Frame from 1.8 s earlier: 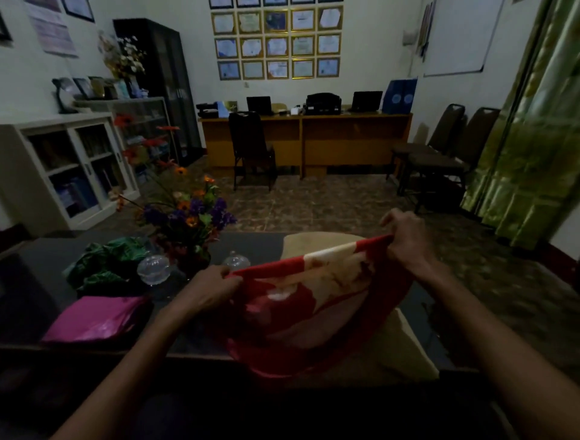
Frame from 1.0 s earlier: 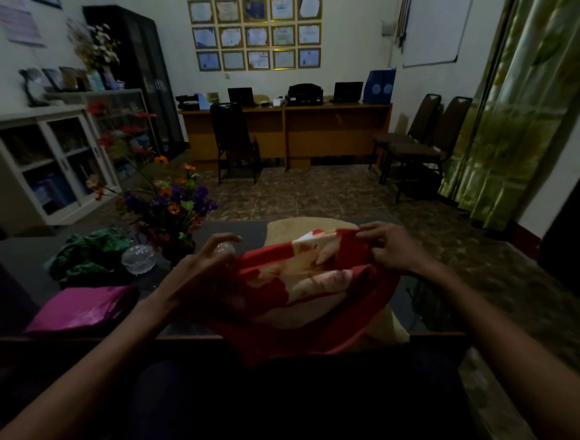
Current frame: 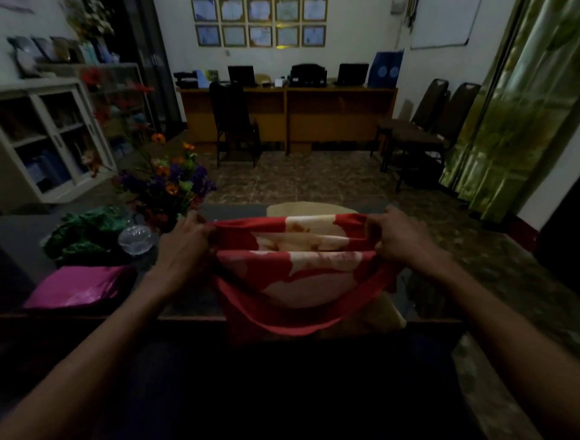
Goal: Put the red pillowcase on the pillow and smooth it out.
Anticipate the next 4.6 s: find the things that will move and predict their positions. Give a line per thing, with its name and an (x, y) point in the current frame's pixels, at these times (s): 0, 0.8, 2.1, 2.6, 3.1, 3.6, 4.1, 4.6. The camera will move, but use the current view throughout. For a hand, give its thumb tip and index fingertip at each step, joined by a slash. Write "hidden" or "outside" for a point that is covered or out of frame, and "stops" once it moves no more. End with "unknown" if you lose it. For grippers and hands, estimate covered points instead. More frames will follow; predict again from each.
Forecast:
red cat-print pillowcase: (299, 270) (312, 127) (346, 161) (347, 180) (366, 166) (389, 99) (327, 245) (326, 253)
left hand: (212, 243)/(214, 234) (265, 85)/(261, 80) (384, 122)/(392, 75) (387, 119)/(399, 115) (381, 108)/(389, 101) (327, 21)/(329, 29) (263, 263)/(261, 259) (284, 259)/(284, 258)
right hand: (374, 245)/(364, 232) (363, 115)/(366, 114) (380, 116)/(388, 100) (386, 150)/(396, 141) (395, 107)/(411, 79) (438, 134)/(444, 114) (390, 251)/(396, 245) (368, 291)/(366, 264)

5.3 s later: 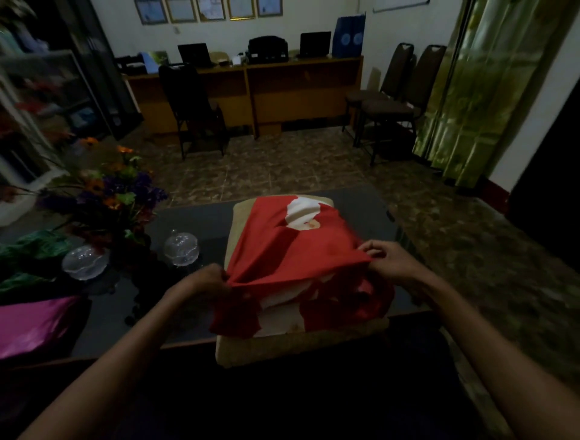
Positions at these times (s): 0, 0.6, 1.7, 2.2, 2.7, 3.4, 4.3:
red cat-print pillowcase: (297, 265) (293, 270) (300, 228) (304, 228) (308, 238) (298, 141) (276, 152)
left hand: (242, 295)/(230, 295) (220, 304)/(228, 288) (225, 171)/(238, 179) (237, 203)/(244, 188) (236, 210)/(253, 203) (225, 95)/(218, 70) (239, 162)/(235, 152)
right hand: (360, 265)/(356, 260) (363, 307)/(354, 308) (370, 201)/(363, 173) (385, 186)/(374, 176) (381, 200)/(367, 185) (347, 82)/(343, 55) (320, 160)/(321, 150)

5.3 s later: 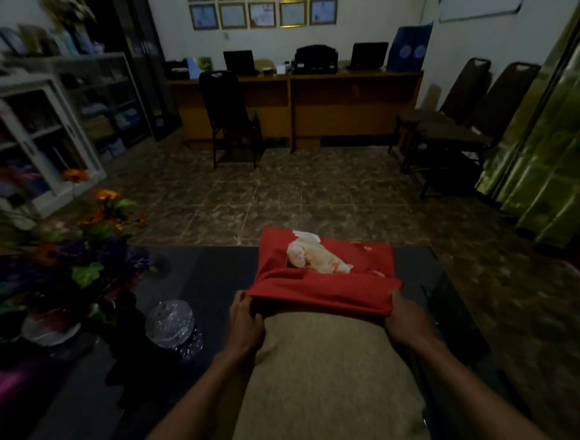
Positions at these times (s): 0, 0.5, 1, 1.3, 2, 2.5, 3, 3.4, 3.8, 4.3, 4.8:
red cat-print pillowcase: (324, 275) (303, 255) (313, 264) (300, 272) (307, 277) (311, 287) (311, 268) (314, 274) (314, 289) (313, 274) (315, 273)
left hand: (254, 315)/(261, 299) (239, 271)/(241, 256) (244, 324)/(250, 294) (235, 339)/(239, 316) (249, 305)/(255, 288) (252, 338)/(246, 307) (252, 263)/(249, 261) (255, 291)/(249, 284) (252, 356)/(257, 311) (377, 309)/(353, 259) (376, 289)/(371, 280)
right hand: (390, 316)/(392, 295) (353, 258)/(345, 250) (371, 290)/(364, 278) (359, 287)/(352, 281) (372, 307)/(364, 288) (374, 302)/(371, 300) (371, 291)/(371, 292) (383, 284)/(376, 280) (395, 293)/(401, 285) (389, 292)/(390, 301) (404, 300)/(395, 296)

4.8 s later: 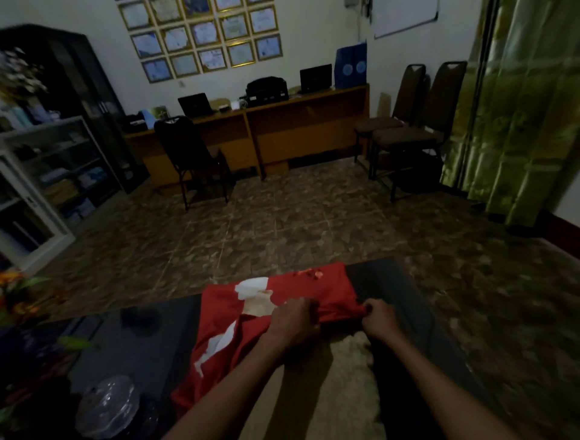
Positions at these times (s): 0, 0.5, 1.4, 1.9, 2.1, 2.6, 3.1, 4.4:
red cat-print pillowcase: (263, 313) (266, 326) (263, 320) (247, 347) (253, 345) (250, 367) (243, 370) (212, 413)
beige pillow: (317, 390) (317, 390) (301, 436) outside outside stops
left hand: (324, 319)/(319, 311) (347, 342)/(330, 323) (295, 323)/(286, 317) (278, 410)/(273, 398) (263, 399)/(256, 328) outside/(277, 429) outside/(218, 399) outside
right hand: (365, 321)/(357, 319) (365, 321)/(353, 319) (334, 328)/(322, 321) (310, 344)/(300, 323) (322, 381)/(305, 363) (325, 398)/(312, 365) outside/(266, 378) outside

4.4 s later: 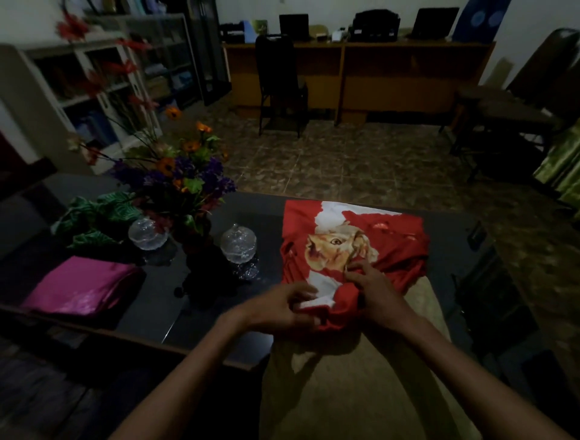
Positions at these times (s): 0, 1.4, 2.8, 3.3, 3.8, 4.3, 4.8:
red cat-print pillowcase: (346, 254) (333, 271) (347, 262) (350, 263) (411, 206) (371, 175) (347, 198)
beige pillow: (353, 372) (353, 372) (353, 372) (389, 364) (484, 303) (414, 304) (348, 302)
left hand: (314, 322)/(316, 297) (288, 292)/(282, 310) (404, 269)/(397, 265) (439, 303)/(426, 296) (441, 170)/(455, 155) (373, 195)/(360, 198) (323, 232)/(310, 223)
right hand: (349, 304)/(336, 277) (333, 295)/(338, 291) (443, 309)/(439, 316) (423, 319)/(419, 308) (437, 186)/(468, 168) (372, 222)/(358, 216) (348, 251)/(367, 229)

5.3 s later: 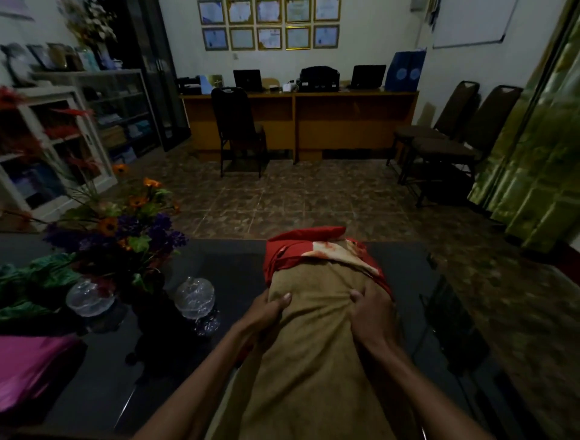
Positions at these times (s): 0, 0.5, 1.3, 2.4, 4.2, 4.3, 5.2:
red cat-print pillowcase: (313, 252) (354, 264) (343, 273) (328, 279) (348, 302) (347, 302) (354, 305)
beige pillow: (317, 349) (354, 350) (355, 392) stops
left hand: (292, 290)/(281, 286) (298, 305)/(290, 297) (291, 323)/(291, 322) (339, 321)/(342, 302) (412, 343)/(421, 336) (400, 327)/(405, 313) (373, 285)/(367, 284)
right hand: (354, 289)/(359, 296) (315, 324)/(324, 290) (316, 326)/(328, 301) (377, 327)/(408, 317) unknown

